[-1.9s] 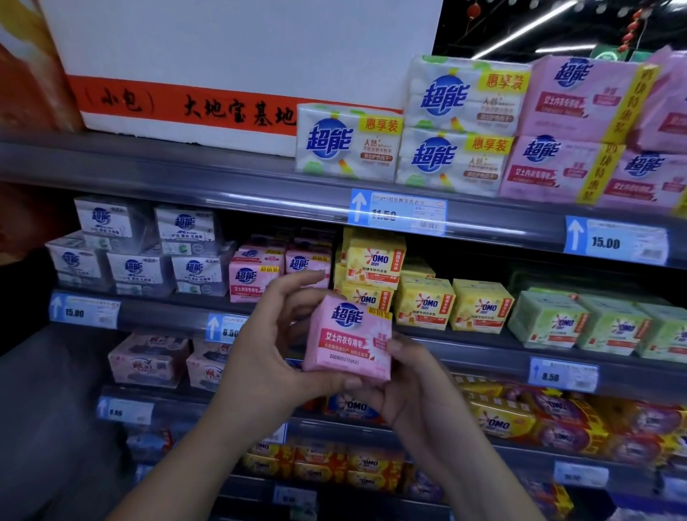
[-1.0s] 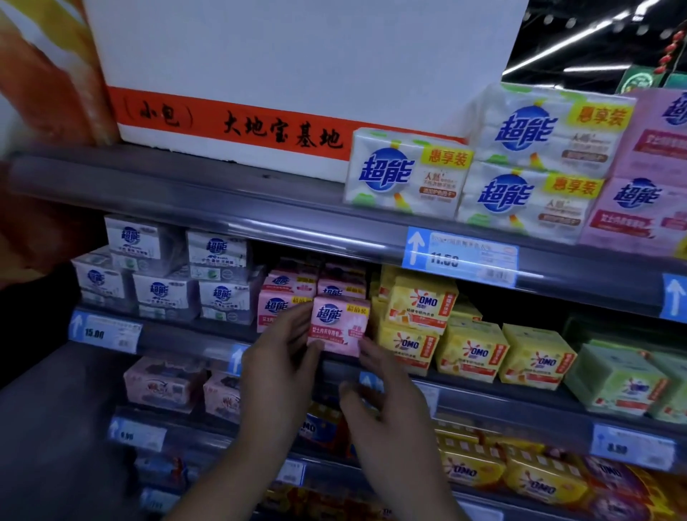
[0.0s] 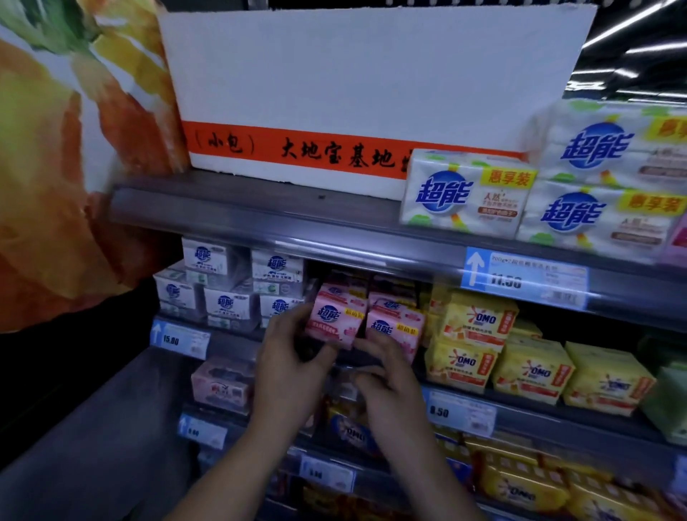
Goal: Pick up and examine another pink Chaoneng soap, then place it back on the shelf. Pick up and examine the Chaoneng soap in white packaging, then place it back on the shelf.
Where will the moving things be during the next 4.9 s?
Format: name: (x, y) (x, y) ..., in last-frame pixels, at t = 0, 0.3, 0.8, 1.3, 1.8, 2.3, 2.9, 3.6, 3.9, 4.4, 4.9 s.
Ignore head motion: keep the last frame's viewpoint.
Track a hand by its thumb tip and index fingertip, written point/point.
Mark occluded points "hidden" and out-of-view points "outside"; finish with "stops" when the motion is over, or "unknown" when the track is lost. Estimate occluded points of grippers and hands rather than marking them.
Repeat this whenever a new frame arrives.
pink Chaoneng soap bar: (336, 316) (342, 320) (316, 353) (315, 354) (286, 354) (311, 374) (327, 332) (334, 315) (330, 310) stops
white Chaoneng soap bar: (279, 272) (279, 272) (279, 272) (279, 272) (279, 272) (279, 272) (279, 272) (279, 272) (279, 272) (275, 327) (294, 362)
left hand: (334, 342)/(322, 305) (325, 343)/(307, 326) (295, 406)/(300, 315) (283, 398)/(288, 313) (292, 404)/(259, 297) (302, 438)/(302, 324) (311, 347)/(306, 295) (312, 349)/(320, 315) (272, 310)/(238, 257) (266, 337)/(246, 320) (267, 358)/(292, 351)
right hand: (353, 373)/(358, 328) (346, 363)/(356, 324) (308, 375)/(356, 314) (325, 369)/(343, 319) (294, 392)/(304, 353) (338, 366)/(321, 356) (343, 333)/(356, 308) (339, 353)/(351, 321) (293, 313)/(317, 264) (291, 345)/(300, 321) (301, 415)/(315, 369)

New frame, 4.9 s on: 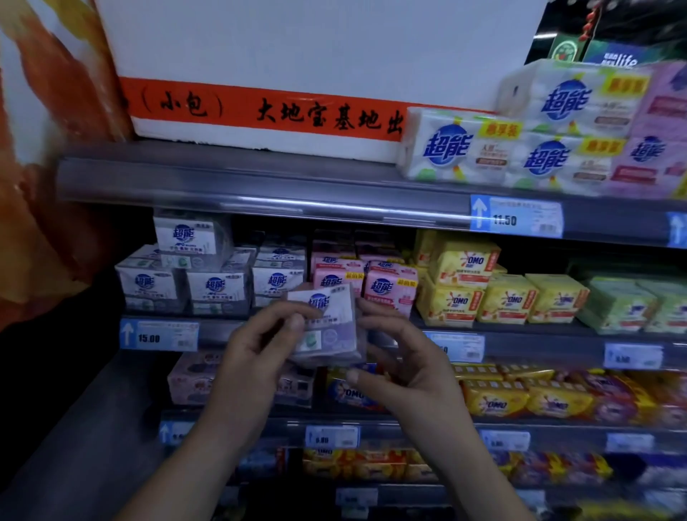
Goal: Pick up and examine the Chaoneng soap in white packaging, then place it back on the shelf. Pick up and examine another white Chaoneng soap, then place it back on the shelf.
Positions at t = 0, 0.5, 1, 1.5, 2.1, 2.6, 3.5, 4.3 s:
white Chaoneng soap bar: (326, 324) (365, 338) (367, 362) (362, 347) (328, 323) (276, 259) (278, 244) (278, 244)
white Chaoneng soap bar: (191, 240) (191, 240) (191, 240) (191, 240) (191, 240) (191, 240) (191, 240) (261, 314)
left hand: (306, 323)/(320, 316) (352, 367)/(339, 287) (354, 359)/(344, 311) (376, 380)/(341, 289) (315, 321)/(304, 285) (266, 269)/(249, 229) (172, 266)/(146, 234) (248, 333)/(224, 309)
right hand: (344, 372)/(350, 327) (382, 359)/(391, 331) (404, 345)/(386, 345) (392, 339)/(366, 329) (366, 336)/(369, 291) (293, 276)/(303, 227) (247, 303)/(240, 259) (283, 336)/(290, 303)

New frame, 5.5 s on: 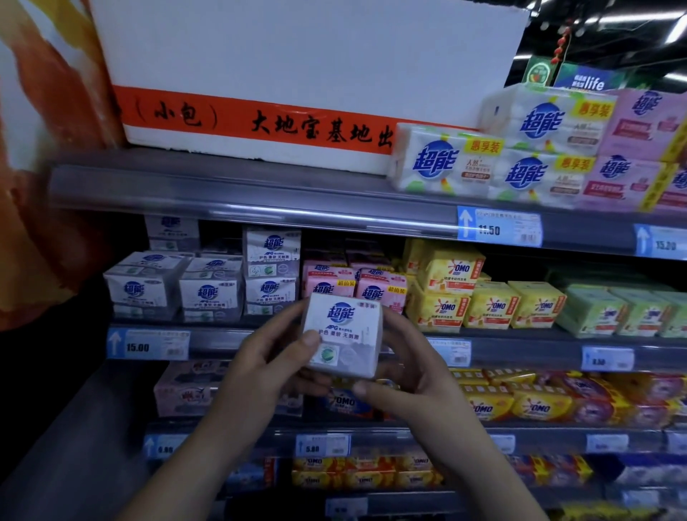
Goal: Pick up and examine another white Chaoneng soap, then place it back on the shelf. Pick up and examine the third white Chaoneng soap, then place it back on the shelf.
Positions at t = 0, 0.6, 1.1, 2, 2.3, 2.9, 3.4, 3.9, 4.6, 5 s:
white Chaoneng soap bar: (341, 335) (335, 321) (310, 313) (205, 251) stops
white Chaoneng soap bar: (145, 286) (145, 286) (145, 286) (145, 286) (145, 286) (151, 282) (227, 333) (302, 346) stops
left hand: (319, 332)/(320, 298) (341, 366)/(315, 285) (282, 335)/(285, 294) (188, 265)/(183, 242) (162, 291)/(141, 268) (140, 318)/(112, 284) (204, 358)/(169, 319) (291, 393)/(270, 310) (326, 405)/(285, 317) (330, 406)/(273, 285)
right hand: (350, 385)/(372, 304) (381, 335)/(358, 309) (321, 334)/(338, 318) (219, 306)/(224, 252) (215, 318)/(207, 274) (179, 356)/(172, 288) (210, 378)/(230, 310) (332, 341)/(312, 326) (343, 343)/(306, 339) (330, 350)/(307, 342)

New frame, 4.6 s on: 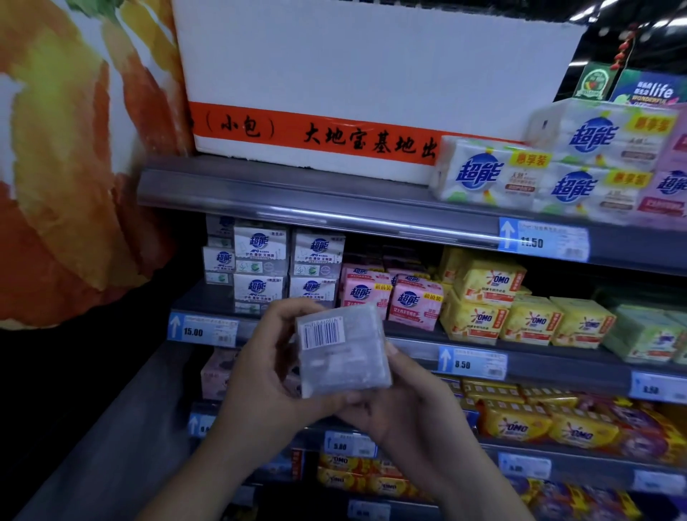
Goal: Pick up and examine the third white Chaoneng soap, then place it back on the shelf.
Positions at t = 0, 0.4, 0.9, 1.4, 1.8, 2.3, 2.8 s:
white Chaoneng soap bar: (342, 350) (339, 346) (336, 346) (341, 341) (337, 334) (237, 312) (203, 285)
left hand: (365, 395)/(330, 311) (368, 397)/(322, 281) (354, 386)/(327, 306) (329, 376)/(315, 299) (322, 362)/(308, 289) (212, 314)/(200, 307) (187, 296)/(180, 274)
right hand: (380, 341)/(344, 335) (367, 347)/(345, 338) (371, 345)/(353, 330) (370, 343)/(358, 325) (356, 343)/(365, 317) (247, 314)/(255, 281) (211, 305)/(210, 279)

